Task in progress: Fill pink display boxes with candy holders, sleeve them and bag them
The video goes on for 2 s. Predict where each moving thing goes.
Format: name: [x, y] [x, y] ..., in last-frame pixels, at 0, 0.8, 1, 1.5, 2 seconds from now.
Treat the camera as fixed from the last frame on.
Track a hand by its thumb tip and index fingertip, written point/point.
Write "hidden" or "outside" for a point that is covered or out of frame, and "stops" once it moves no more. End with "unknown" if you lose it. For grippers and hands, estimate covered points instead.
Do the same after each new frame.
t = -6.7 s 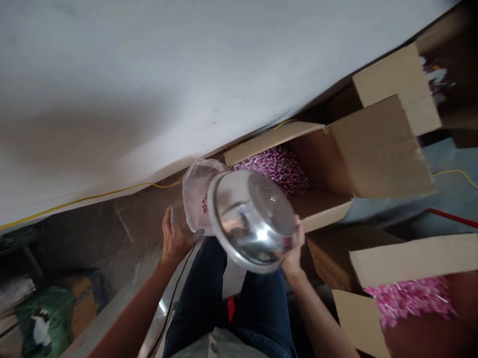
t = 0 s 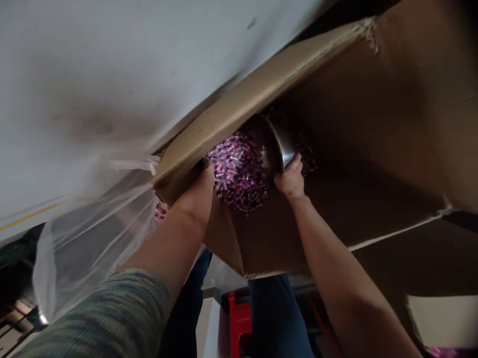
steel bowl: [273, 145] [277, 170] [278, 179] [220, 200] [147, 227]
translucent plastic bag: [93, 239] [93, 239] [128, 232] [104, 259] [101, 264]
scoop of pink candy holders: [243, 164] [264, 174] [272, 178] [213, 207] [138, 245]

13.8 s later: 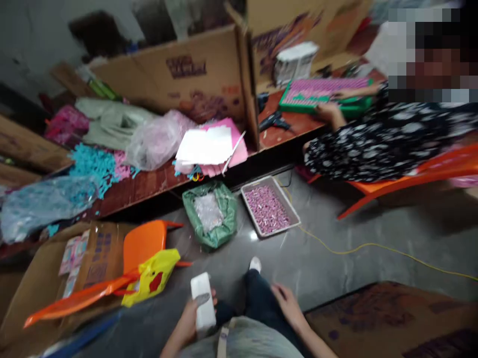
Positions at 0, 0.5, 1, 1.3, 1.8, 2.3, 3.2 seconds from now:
white power bank: [202, 301] [200, 258] [198, 221] [188, 230] [167, 216] [148, 239] [162, 201]
black cable: hidden hidden hidden [255, 338] [181, 284] [168, 279] [154, 233]

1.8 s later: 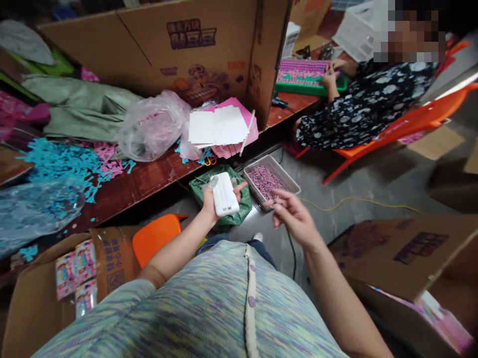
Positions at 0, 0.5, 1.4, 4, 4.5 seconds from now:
white power bank: [224, 194] [225, 217] [211, 181] hidden hidden
black cable: [291, 244] [261, 248] [227, 210] hidden hidden
left hand: [218, 176]/[232, 182] [219, 203]/[239, 207] [201, 165]/[212, 166] [144, 192]/[143, 194] [121, 219]/[126, 219]
right hand: [275, 209]/[271, 195] [242, 181]/[235, 188] [216, 195]/[217, 207] unknown

